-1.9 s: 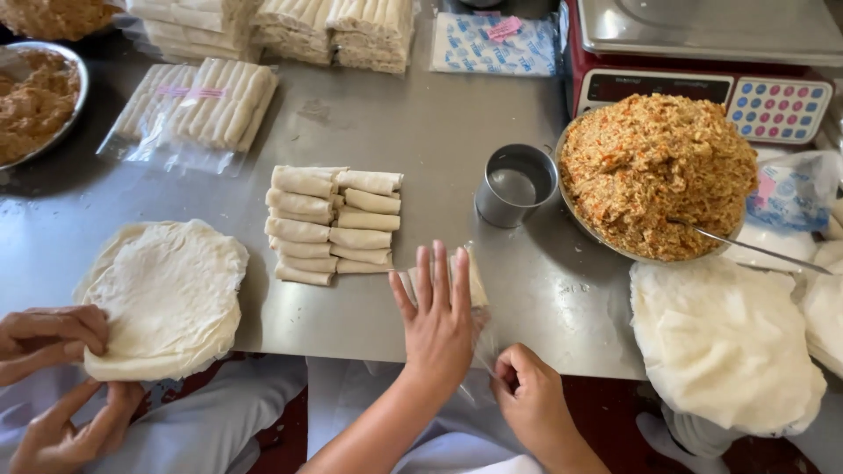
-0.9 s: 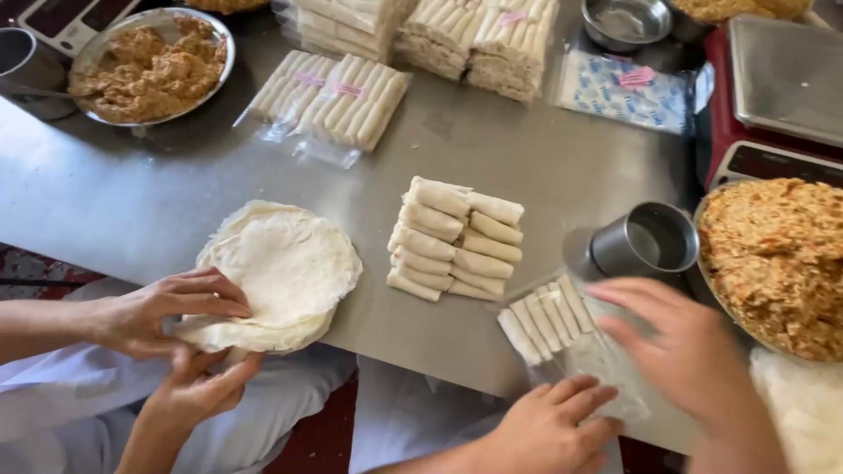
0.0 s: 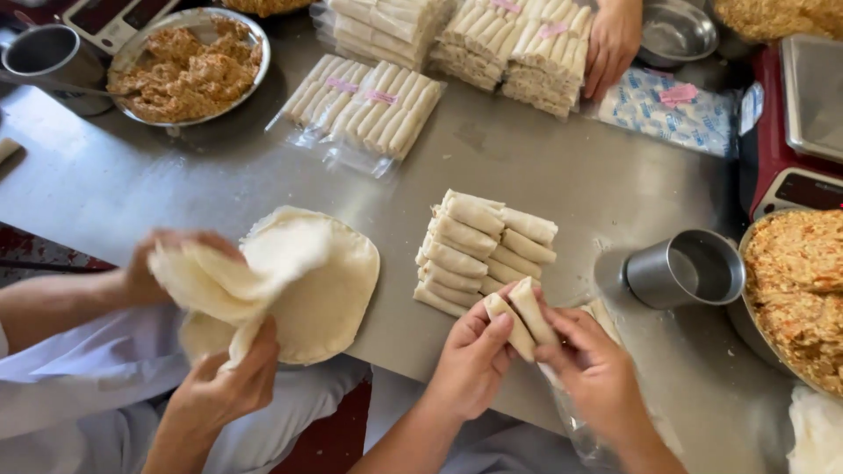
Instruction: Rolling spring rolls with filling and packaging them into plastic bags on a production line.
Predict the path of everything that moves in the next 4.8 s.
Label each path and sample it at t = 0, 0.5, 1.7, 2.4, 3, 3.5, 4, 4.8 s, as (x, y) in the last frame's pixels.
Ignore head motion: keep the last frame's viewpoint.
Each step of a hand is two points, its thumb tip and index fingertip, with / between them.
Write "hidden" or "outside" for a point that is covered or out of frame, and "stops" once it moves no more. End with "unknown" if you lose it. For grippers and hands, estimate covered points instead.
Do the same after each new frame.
bunch of spring rolls: (522, 319) (528, 334) (502, 324) (499, 329) (509, 316) (492, 344) (513, 348) (663, 419)
left hand: (506, 316)/(523, 285) (530, 344)/(536, 308) (500, 294)/(511, 271) (497, 307)/(502, 286) (516, 307)/(521, 292) (494, 330)/(491, 300) (515, 334)/(518, 304) (666, 411)/(663, 377)
right hand: (538, 349)/(544, 304) (537, 370)/(544, 323) (567, 237)/(553, 221) (564, 220)/(548, 213) (558, 326)/(549, 296) (547, 263)/(545, 235) (547, 264)/(544, 243) (706, 462)/(690, 377)

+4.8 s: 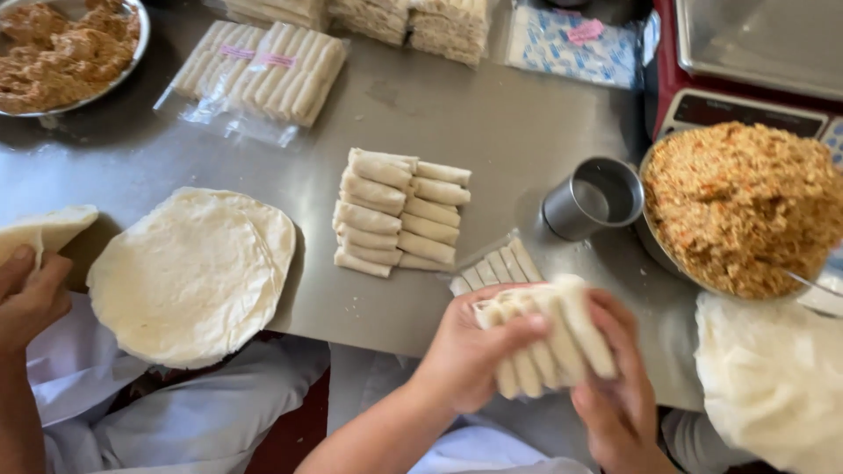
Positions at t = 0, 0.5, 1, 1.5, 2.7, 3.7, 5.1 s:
clear plastic bag of spring rolls: (501, 271) (518, 314) (524, 315) (526, 318) (529, 312) (530, 305) (520, 309)
bunch of spring rolls: (547, 338) (662, 429) (641, 435) (559, 376) (549, 338) (549, 338) (530, 345)
left hand: (551, 331)/(555, 302) (561, 418)/(567, 415) (557, 382)/(570, 387) (592, 419)/(614, 377) (542, 373)/(551, 346) (502, 346)/(520, 344) (615, 354)/(646, 303)
right hand: (597, 373)/(587, 299) (655, 466)/(695, 399) (586, 452)/(669, 426) (572, 437)/(600, 370) (606, 366)/(603, 359) (643, 182)/(630, 179) (629, 370)/(618, 361)

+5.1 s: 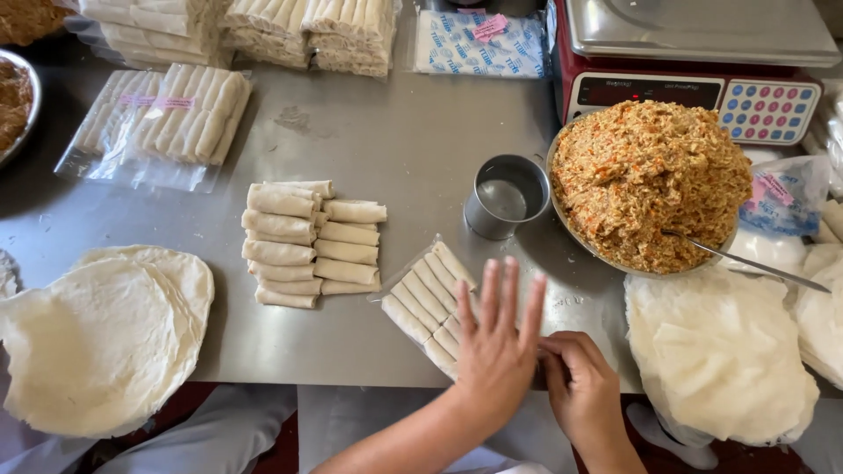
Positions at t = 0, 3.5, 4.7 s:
clear plastic bag of spring rolls: (441, 309) hidden (473, 330)
bunch of spring rolls: (450, 345) hidden (489, 351)
left hand: (538, 340)/(552, 286) (425, 296)/(475, 285) (426, 334)/(434, 315)

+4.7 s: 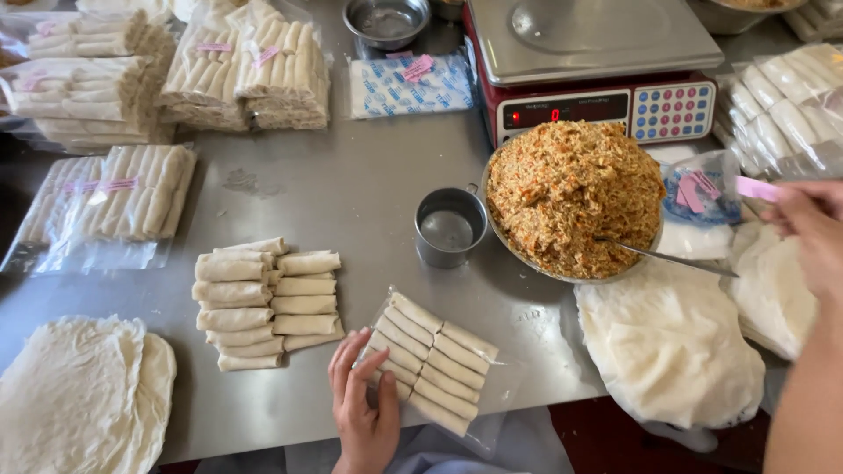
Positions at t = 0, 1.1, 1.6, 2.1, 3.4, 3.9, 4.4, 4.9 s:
clear plastic bag of spring rolls: (432, 362) (422, 364) (422, 364) (418, 364) (416, 149) (425, 153) (421, 160) (421, 160)
small pink label: (756, 190) (518, 412) hidden hidden (427, 156) (432, 163) (424, 168) (424, 168)
left hand: (386, 375)/(392, 354) (509, 426)/(500, 417) (488, 428)/(505, 411) (443, 399)/(446, 358) (416, 158)/(407, 142) (432, 168)/(382, 127) (369, 225)/(356, 163) (392, 438)/(391, 365)
right hand: (771, 196)/(772, 195) (526, 417)/(519, 415) (502, 417)/(507, 430) (532, 435)/(501, 386) (519, 363)/(513, 354) (517, 355)/(507, 353) (695, 252)/(693, 241) (729, 280)/(724, 294)

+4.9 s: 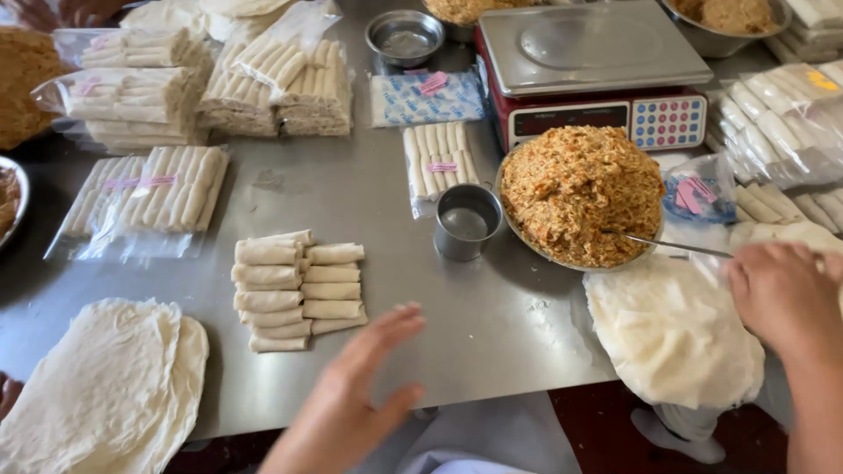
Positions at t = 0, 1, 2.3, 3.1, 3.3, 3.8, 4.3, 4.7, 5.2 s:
empty clear plastic bag: (711, 263) (446, 363) (406, 339) stops
bunch of spring rolls: hidden hidden (371, 362) (390, 326) (352, 347) (369, 350) (317, 381) (316, 351) (313, 369)
left hand: (423, 390)/(424, 321) (396, 333)/(404, 280) (337, 370)/(362, 323) (313, 395)/(295, 307) (337, 359)/(337, 312) (372, 366)/(369, 327) (307, 355)/(319, 333) (315, 337)/(324, 309) (310, 345)/(320, 321)
right hand: (728, 268)/(724, 283) (534, 302)/(527, 286) (402, 362)/(397, 327) (391, 354)/(411, 305) (380, 374)/(377, 337) (381, 381)/(384, 340) (359, 258)/(342, 239) (354, 353)/(333, 325) (361, 277)/(349, 256)

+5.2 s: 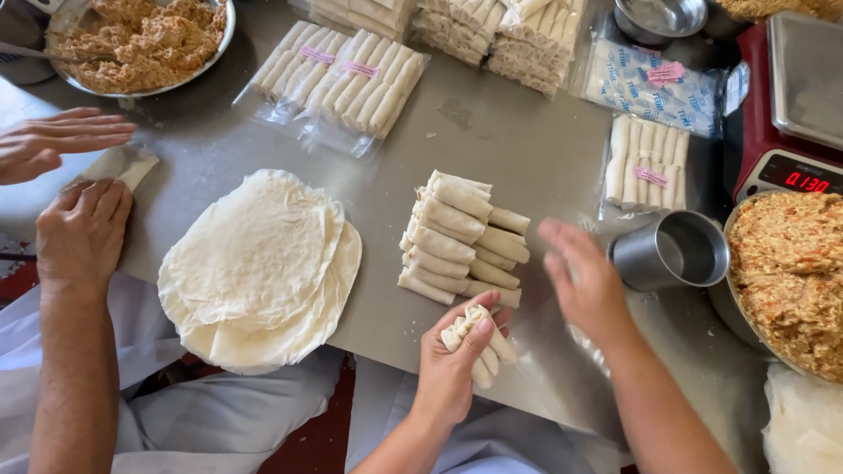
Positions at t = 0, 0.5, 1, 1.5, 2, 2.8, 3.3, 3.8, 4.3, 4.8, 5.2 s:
bunch of spring rolls: (478, 342) (498, 334) (488, 347) (485, 344) (498, 332) (755, 463) (696, 439) outside outside outside outside
left hand: (491, 320)/(495, 295) (503, 324)/(506, 296) (508, 343)/(497, 303) (495, 337)/(488, 298) (503, 324)/(503, 308) outside/(799, 446) (753, 473)/(732, 413) outside (637, 449)/(641, 450) (638, 452)/(654, 456) (654, 450)/(637, 439)
right hand: (541, 265)/(534, 236) (553, 326)/(543, 296) (535, 336)/(523, 297) (545, 259)/(539, 232) (547, 335)/(537, 302) outside (741, 473)/(764, 433) outside outside/(803, 461) outside outside

